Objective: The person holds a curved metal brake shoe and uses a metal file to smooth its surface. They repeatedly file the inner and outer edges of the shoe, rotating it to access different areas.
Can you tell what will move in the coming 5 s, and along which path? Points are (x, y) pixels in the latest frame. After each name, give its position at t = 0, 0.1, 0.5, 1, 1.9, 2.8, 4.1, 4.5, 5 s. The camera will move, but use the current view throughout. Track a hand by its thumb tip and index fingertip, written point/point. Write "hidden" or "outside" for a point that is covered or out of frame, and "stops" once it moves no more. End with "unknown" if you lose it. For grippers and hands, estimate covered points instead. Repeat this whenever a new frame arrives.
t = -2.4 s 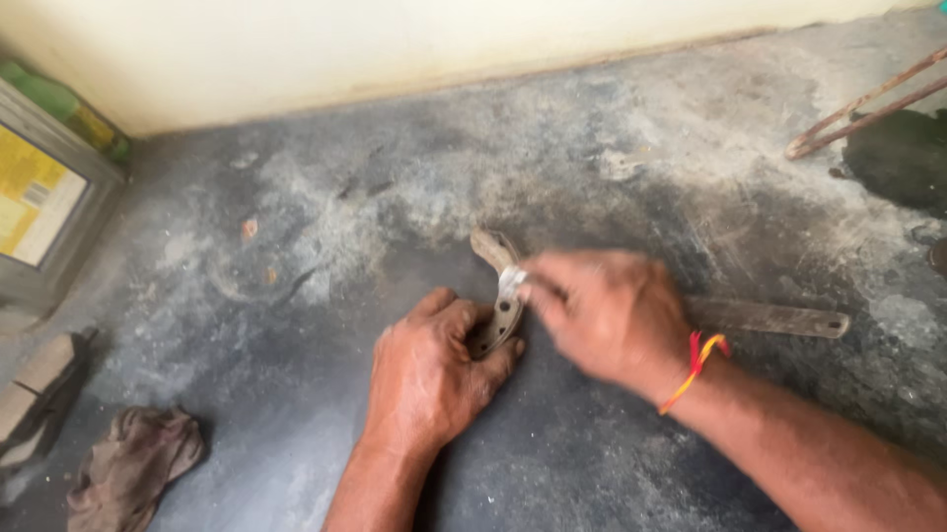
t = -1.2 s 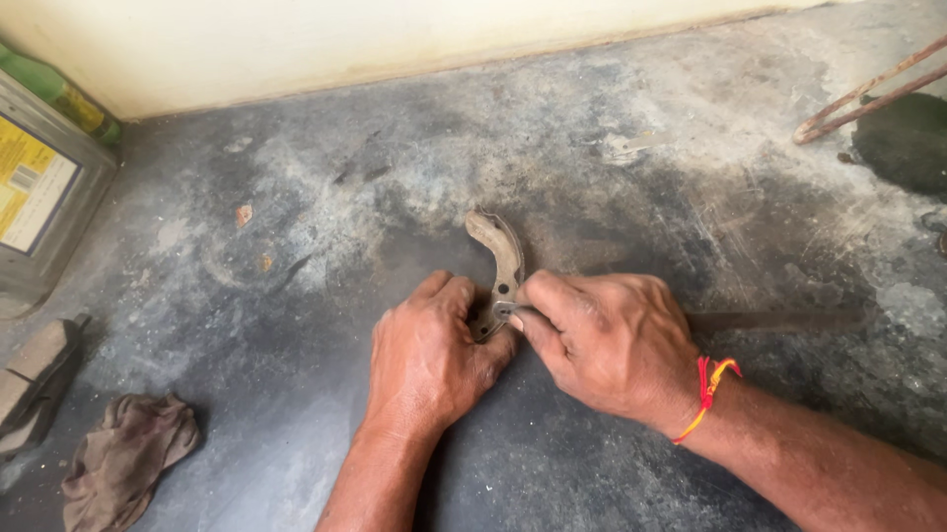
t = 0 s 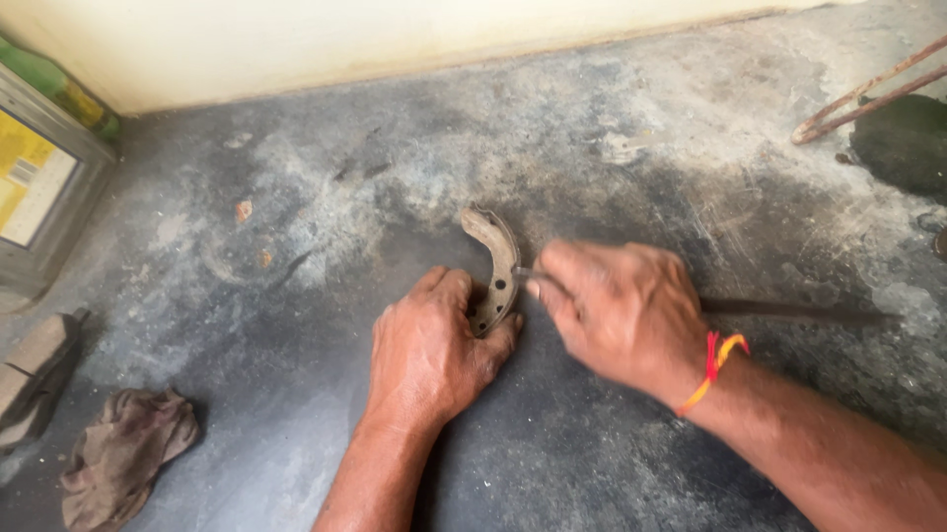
long flat metal file blade: (710, 306) (701, 321) (711, 299) (722, 286) (709, 280) (714, 298) (711, 300) (706, 325) (724, 295)
left hand: (510, 328)/(479, 313) (516, 322)/(476, 310) (511, 323)/(475, 307) (482, 350)/(461, 317) (505, 335)/(490, 284) (505, 338)/(489, 288) (506, 333)/(487, 283) (503, 330)/(486, 280) (499, 304)/(492, 278)
right hand: (539, 278)/(563, 290) (529, 310)/(552, 317) (534, 272)/(559, 281) (565, 239)/(565, 222) (557, 246)/(555, 230) (563, 273)/(563, 269) (558, 265)/(553, 250) (553, 293)/(552, 290) (564, 229)/(570, 220)

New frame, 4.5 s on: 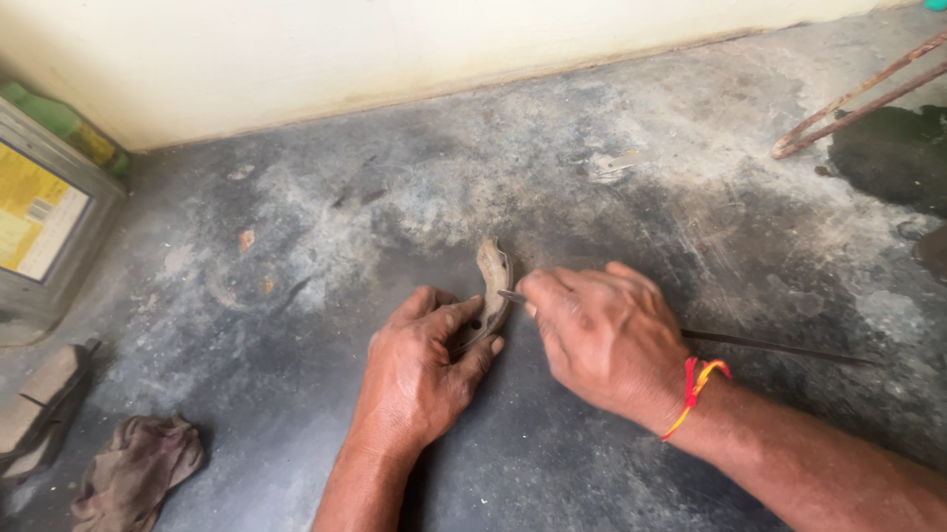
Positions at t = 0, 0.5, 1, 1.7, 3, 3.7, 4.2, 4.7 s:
curved metal brake shoe: (496, 294) (499, 297) (478, 305) (505, 297) (489, 269) (480, 283) (471, 280) (468, 280)
long flat metal file blade: (692, 334) (708, 304) (715, 309) (710, 313) (593, 308) (499, 283) (522, 408) (531, 431)
left hand: (497, 344)/(480, 296) (491, 319)/(485, 294) (413, 279)/(479, 273) (483, 290)/(485, 246) (449, 238)/(471, 216) (433, 249)/(462, 222) (429, 248)/(452, 225) (424, 257)/(453, 231)
right hand: (544, 307)/(543, 304) (552, 245)/(558, 236) (556, 257)/(556, 231) (549, 265)/(537, 234) (610, 330)/(630, 296) (519, 297)/(512, 236) (473, 317)/(459, 247) (486, 352)/(467, 284)

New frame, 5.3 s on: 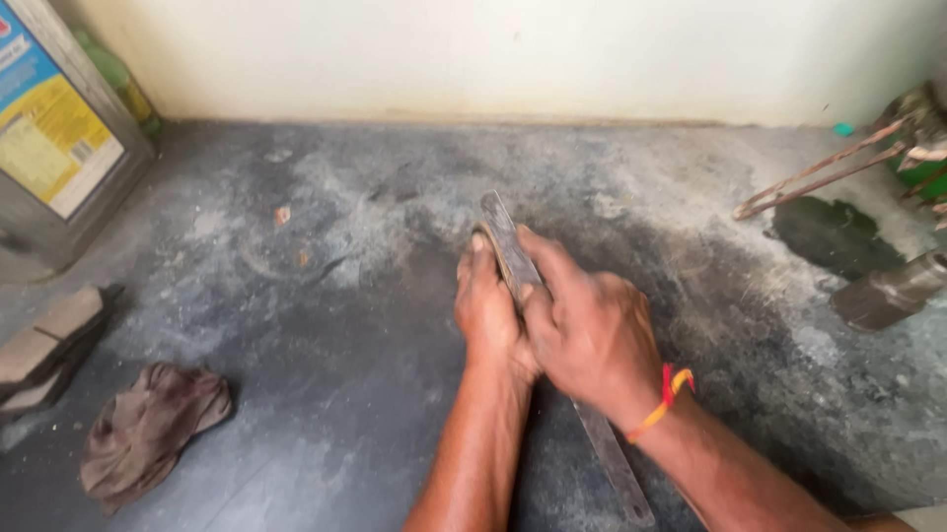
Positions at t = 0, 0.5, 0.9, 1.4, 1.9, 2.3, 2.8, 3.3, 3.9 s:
curved metal brake shoe: (499, 269) (507, 258) (510, 258) (508, 267) (515, 265) (515, 264) (517, 258) (516, 261) (509, 264)
long flat metal file blade: (568, 359) (580, 368) (587, 379) (582, 373) (579, 362) (584, 368) (585, 376) (610, 356) (573, 350)
left hand: (473, 237)/(487, 221) (477, 236)/(485, 225) (478, 233)/(487, 224) (484, 237)/(492, 223) (485, 236)/(490, 223) (485, 236)/(492, 221) (491, 232)/(492, 221) (477, 226)/(497, 218) (476, 224)/(510, 219)
right hand: (532, 287)/(526, 232) (548, 291)/(542, 233) (556, 306)/(550, 247) (550, 299)/(541, 248) (550, 281)/(542, 232) (550, 293)/(542, 236) (559, 310)/(547, 251) (588, 274)/(592, 226) (545, 283)/(540, 225)

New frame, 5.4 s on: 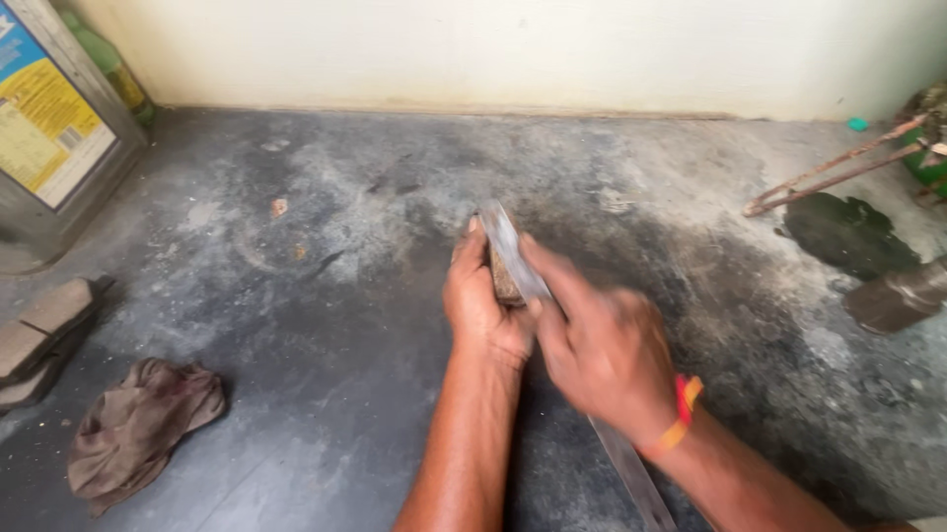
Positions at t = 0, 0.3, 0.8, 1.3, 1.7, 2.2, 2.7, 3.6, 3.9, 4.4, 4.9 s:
curved metal brake shoe: (502, 270) (502, 271) (500, 271) (510, 264) (503, 262) (502, 251) (498, 261) (508, 259) (501, 259) stops
long flat metal file blade: (577, 369) (567, 355) (568, 362) (579, 361) (571, 376) (571, 376) (565, 369) (579, 367) (590, 382) (577, 346) (583, 367)
left hand: (473, 220)/(487, 215) (475, 234)/(491, 217) (474, 224)/(504, 211) (481, 212)/(514, 208) (486, 232)/(489, 209) (478, 234)/(481, 212) (484, 235)/(478, 215) (487, 244)/(485, 217) (483, 243)/(480, 213) (478, 241)/(474, 215) (481, 238)/(484, 213)
right hand: (541, 299)/(529, 233) (531, 292)/(517, 227) (535, 292)/(528, 231) (547, 289)/(542, 225) (542, 306)/(530, 237) (536, 300)/(521, 242) (534, 289)/(522, 232) (543, 299)/(531, 234) (556, 309)/(539, 241) (546, 277)/(537, 213) (548, 294)/(532, 224)

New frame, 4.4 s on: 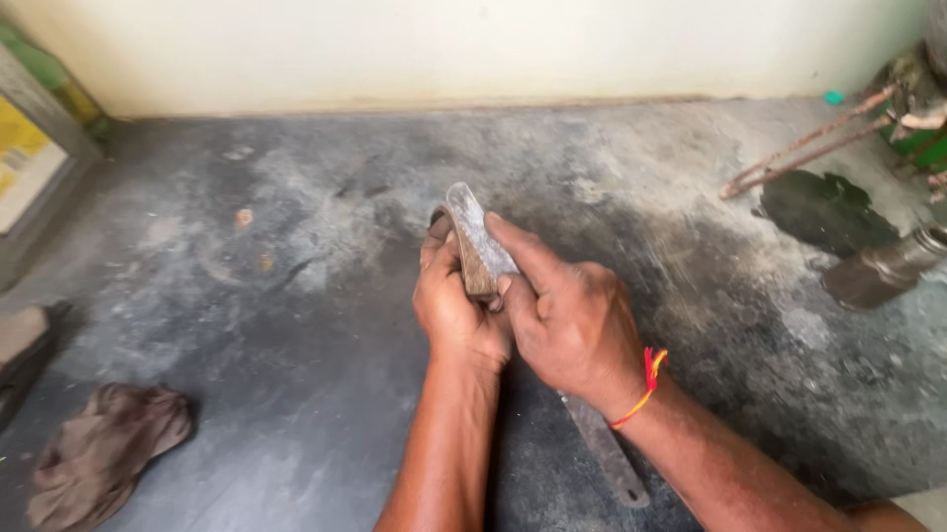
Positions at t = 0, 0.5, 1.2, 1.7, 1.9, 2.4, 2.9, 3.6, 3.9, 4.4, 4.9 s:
curved metal brake shoe: (472, 260) (475, 259) (493, 267) (501, 258) (500, 259) (493, 250) (503, 273) (507, 270) (503, 272) (499, 271) (501, 262)
long flat metal file blade: (546, 347) (555, 368) (574, 383) (561, 360) (556, 355) (551, 359) (563, 311) (570, 314) (574, 325) (571, 326) (575, 364)
left hand: (451, 245)/(446, 218) (453, 241)/(456, 216) (474, 247)/(482, 222) (477, 238)/(492, 216) (470, 227)/(497, 222) (471, 227)/(487, 204) (485, 244)/(494, 225) (492, 239)/(503, 221) (492, 242)/(504, 221) (487, 241)/(499, 220) (479, 237)/(500, 220)
right hand: (513, 280)/(500, 216) (517, 296)/(497, 227) (533, 315)/(523, 251) (521, 292)/(505, 238) (517, 290)/(496, 233) (512, 299)/(492, 235) (520, 236)/(509, 179) (534, 243)/(523, 192) (530, 252)/(517, 198) (527, 260)/(518, 199) (532, 294)/(519, 231)

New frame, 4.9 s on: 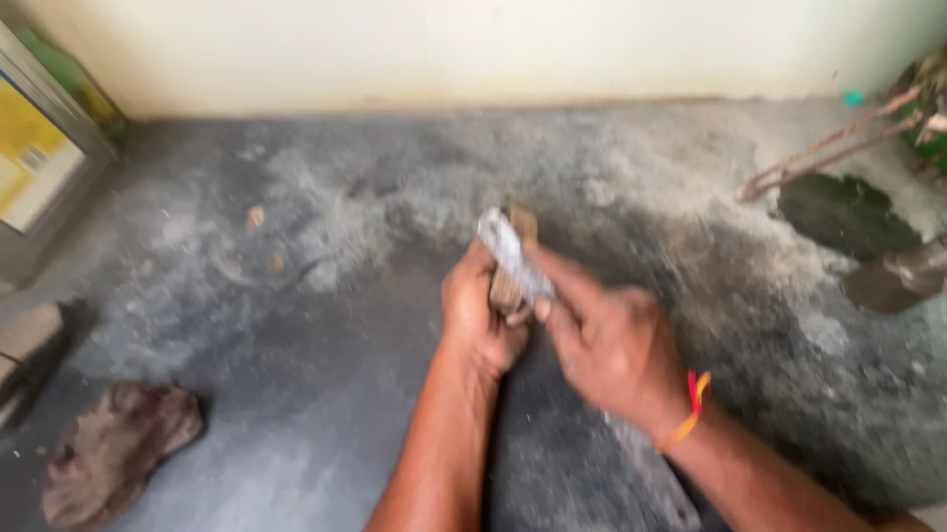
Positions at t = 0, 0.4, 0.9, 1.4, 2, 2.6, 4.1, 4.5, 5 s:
curved metal brake shoe: (512, 263) (521, 278) (539, 295) (528, 293) (543, 279) (543, 278) (541, 266) stops
long flat metal file blade: (586, 371) (599, 355) (610, 317) (621, 315) (633, 315) (632, 313) (600, 329) (603, 342) (609, 317)
left hand: (490, 237)/(512, 220) (512, 251)/(525, 232) (529, 272)/(554, 257) (492, 240)/(544, 258) (553, 340)/(526, 260) (547, 319)/(522, 289) (550, 300)/(526, 282) (552, 295)/(527, 277) (546, 307)/(522, 282)
right hand: (544, 298)/(532, 233) (562, 289)/(551, 230) (590, 239)/(570, 220) (577, 229)/(560, 244) (576, 221)/(566, 238) (575, 238)/(560, 228) (564, 250)/(559, 203) (552, 268)/(541, 220) (562, 238)/(556, 191)

